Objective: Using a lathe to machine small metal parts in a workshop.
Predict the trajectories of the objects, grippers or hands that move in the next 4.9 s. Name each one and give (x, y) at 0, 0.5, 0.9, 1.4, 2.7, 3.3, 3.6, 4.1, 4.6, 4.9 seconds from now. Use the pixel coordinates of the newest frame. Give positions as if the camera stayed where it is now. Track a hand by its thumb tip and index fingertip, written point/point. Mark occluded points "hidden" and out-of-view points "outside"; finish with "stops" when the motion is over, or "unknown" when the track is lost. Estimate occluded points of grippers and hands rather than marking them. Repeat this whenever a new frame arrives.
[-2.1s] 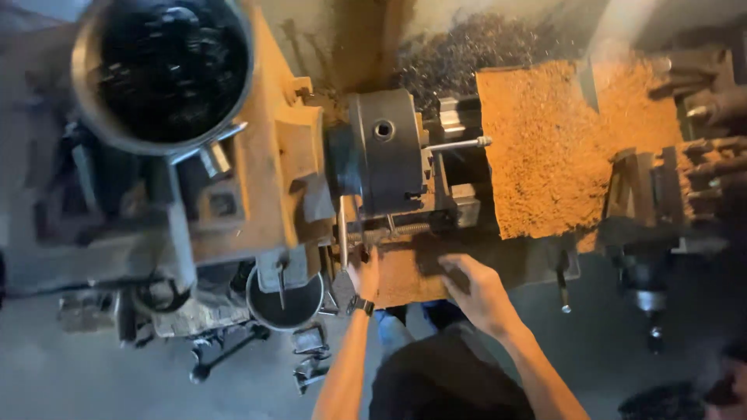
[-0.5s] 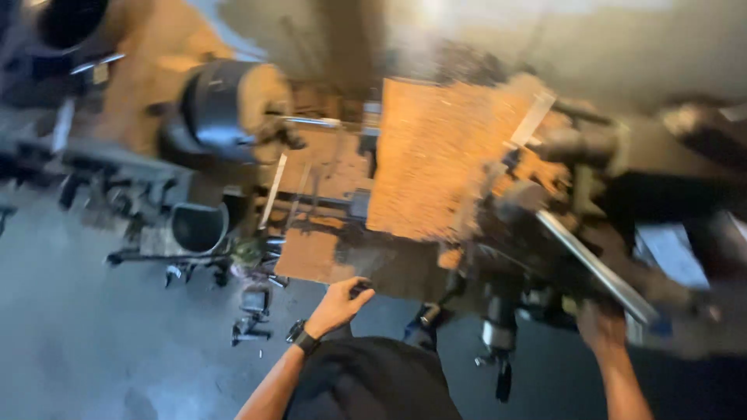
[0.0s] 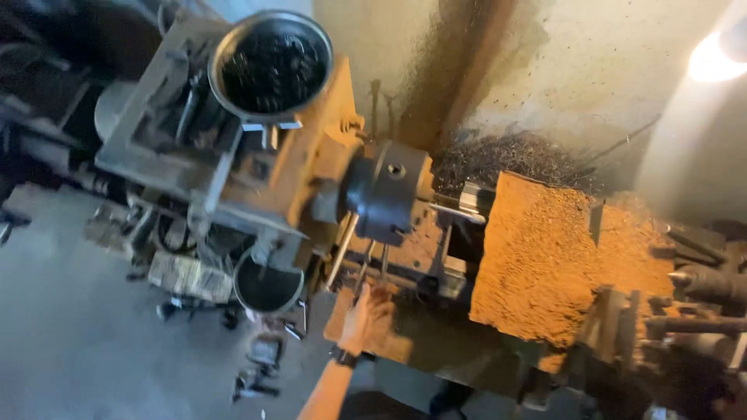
cylindrical metal hammering bar: hidden (459, 160) (485, 119) (420, 221) (403, 283) (406, 288) (408, 291) (411, 291) (416, 289) (433, 279)
round lathe chuck: (393, 192) (390, 197) (397, 204) (379, 186) (364, 151) (364, 151) (364, 151) (364, 151) (371, 156) (371, 178)
small lathe switch lever: (285, 291) (285, 291) (285, 291) (285, 291) (247, 230) (243, 207) stops
left hand: (367, 287)/(382, 287) (363, 224)/(377, 216) (357, 229)/(375, 218) (361, 238)/(377, 234) (251, 244)/(246, 222) (361, 242)/(366, 231) (365, 243)/(371, 234) (364, 240)/(370, 231) (395, 196)/(381, 134) (391, 194)/(389, 129)
right hand: (530, 387)/(535, 380) (430, 166)/(438, 159) (438, 121)/(437, 128) (394, 225)/(404, 217) (386, 275)/(392, 275) (390, 278)/(395, 279) (392, 280)/(396, 282) (395, 281)/(398, 283) (400, 279)/(403, 282) (418, 270)/(422, 270)

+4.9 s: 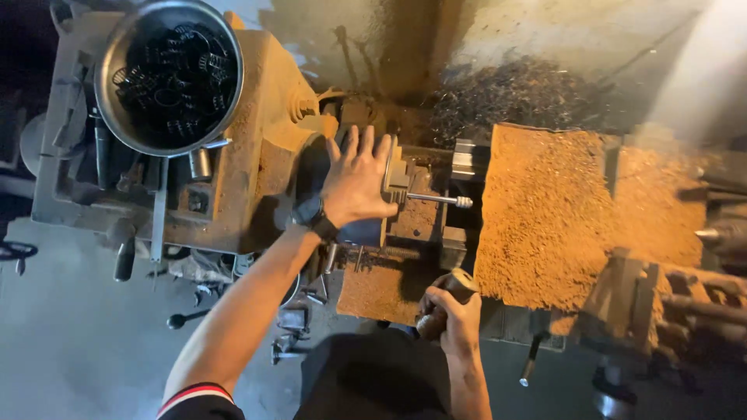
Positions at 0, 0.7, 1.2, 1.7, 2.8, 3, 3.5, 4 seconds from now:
cylindrical metal hammering bar: (448, 300) (452, 285) (391, 174) (381, 180) (347, 303) stops
round lathe chuck: (368, 187) (363, 193) (392, 211) (382, 211) (261, 175) stops
small lathe switch lever: (226, 268) (226, 268) (226, 268) (226, 268) (190, 252) (185, 248) (193, 243) (151, 263)
left hand: (392, 204)/(381, 129) (355, 235)/(367, 244) (342, 224)/(358, 213) (333, 226)/(354, 212) (226, 246)/(221, 254) (223, 238)/(204, 246) (221, 252)/(203, 233) (274, 264)/(271, 246)
right hand: (431, 291)/(435, 289) (438, 276)/(443, 263) (368, 174)/(374, 169) (356, 184)/(361, 176) (328, 292)/(336, 293) stops

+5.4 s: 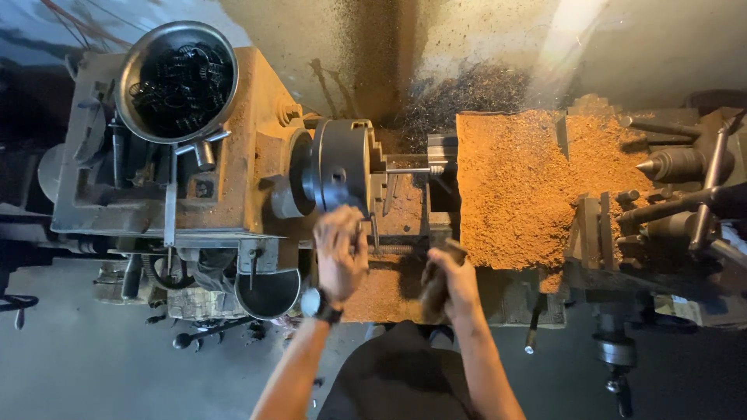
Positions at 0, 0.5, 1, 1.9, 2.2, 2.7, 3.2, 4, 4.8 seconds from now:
cylindrical metal hammering bar: (442, 275) (452, 196) (448, 203) (417, 239) (435, 259) (413, 280) (413, 283) (418, 281) (423, 280)
round lathe chuck: (347, 167) (350, 162) (354, 152) (337, 152) stops
small lathe switch lever: (253, 267) (253, 267) (253, 267) (253, 267) (270, 238) (253, 252) (255, 248) (245, 265) (245, 265)
left hand: (367, 230)/(360, 212) (365, 178)/(347, 140) (366, 175)/(350, 137) (374, 212)/(360, 187) (293, 248)/(262, 242) (264, 249)/(259, 266) (269, 246)/(246, 253) (354, 256)/(349, 237) (381, 257)/(377, 237)
right hand: (431, 256)/(432, 251) (450, 198)/(448, 185) (441, 205)/(440, 198) (403, 253)/(409, 240) (422, 276)/(424, 260) (400, 296)/(404, 280) (400, 300)/(403, 282) (404, 297)/(408, 284) (407, 296)/(410, 281)

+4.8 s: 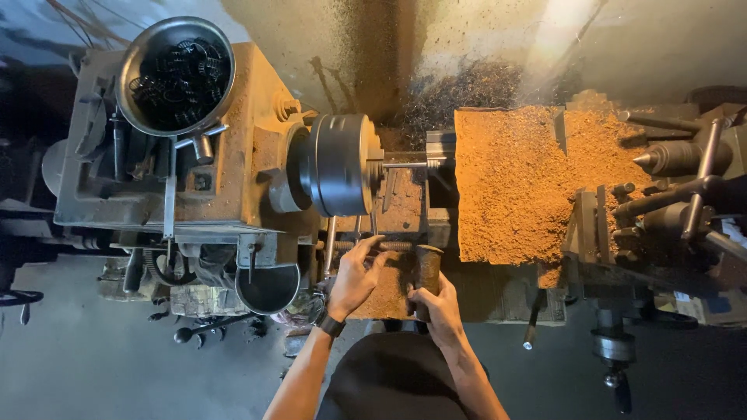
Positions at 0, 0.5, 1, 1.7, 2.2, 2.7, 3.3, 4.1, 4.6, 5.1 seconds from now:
cylindrical metal hammering bar: (427, 278) (429, 280) (448, 222) (434, 155) (438, 125) (409, 266) (402, 283) (400, 286) (403, 285) (409, 287)
round lathe chuck: (345, 165) (349, 165) (334, 174) stops
small lathe switch lever: (251, 264) (251, 264) (251, 264) (251, 264) (251, 264) (251, 264) (242, 261) (247, 261) (237, 273) (237, 273)
left hand: (385, 255)/(381, 235) (363, 216)/(363, 199) (398, 224)/(402, 211) (421, 195)/(425, 194) (415, 196)/(423, 201) (295, 259)/(275, 257) (253, 259)/(248, 272) (266, 260)/(240, 262) (305, 263)/(293, 249) (365, 267)/(363, 249)
right hand: (412, 294)/(414, 279) (413, 295)/(416, 279) (440, 250)/(440, 223) (431, 158)/(450, 161) (436, 135)/(444, 124) (403, 284)/(401, 273) (390, 300)/(394, 292) (390, 304)/(393, 297) (392, 304)/(394, 296) (396, 303)/(398, 294)

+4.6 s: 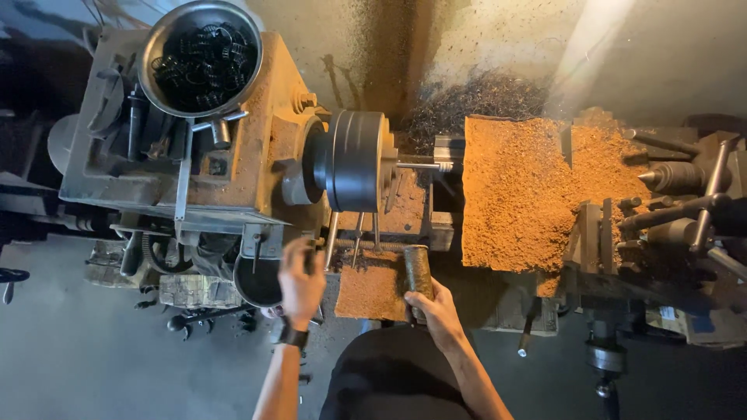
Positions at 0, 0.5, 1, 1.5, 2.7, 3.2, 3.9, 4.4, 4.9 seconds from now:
cylindrical metal hammering bar: (418, 278) (424, 279) (423, 280) (424, 278) (428, 238) (436, 248) (428, 261) (482, 291) (675, 320)
round lathe chuck: (360, 161) (360, 161) (360, 161) (360, 161) (361, 159) (389, 143) stops
small lathe switch lever: (257, 254) (257, 254) (257, 254) (257, 254) (257, 254) (278, 228) (264, 233) hidden hidden
left hand: (319, 253)/(308, 239) (382, 259)/(380, 241) (385, 264)/(382, 247) (379, 257)/(379, 244) (389, 173)/(379, 143) (295, 246)/(263, 239) (269, 252)/(261, 228) (455, 263)/(458, 249) (602, 305)/(602, 296)
right hand: (407, 295)/(408, 288) (411, 294)/(412, 287) (411, 296)/(411, 286) (412, 293)/(413, 285) (418, 249)/(419, 244) (426, 260)/(428, 256) (416, 273)/(419, 268) (475, 297)/(475, 299) (662, 322)/(669, 316)

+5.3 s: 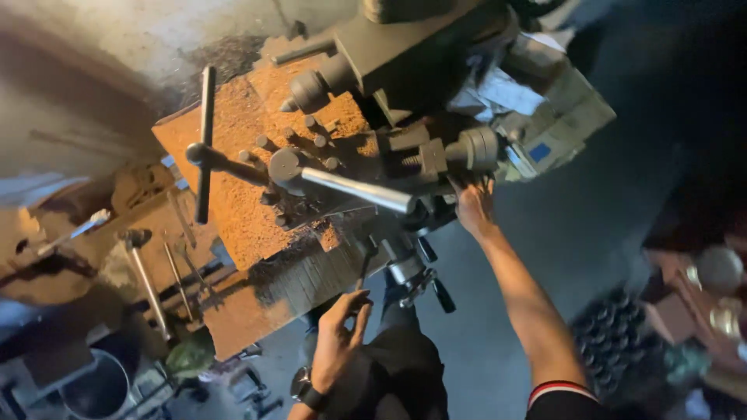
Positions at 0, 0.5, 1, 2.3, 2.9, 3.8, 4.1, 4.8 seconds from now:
T-handle chuck key: (179, 280) (179, 280) (199, 304) outside outside outside outside (27, 274)
steel extension pipe: (148, 292) (148, 292) (148, 292) (148, 292) (148, 292) (173, 316) (237, 323) (302, 312)
left hand: (368, 307)/(365, 291) (292, 318)/(289, 308) (205, 307)/(211, 315) outside outside outside outside outside
right hand: (462, 195)/(453, 177) (450, 212)/(457, 193) unknown

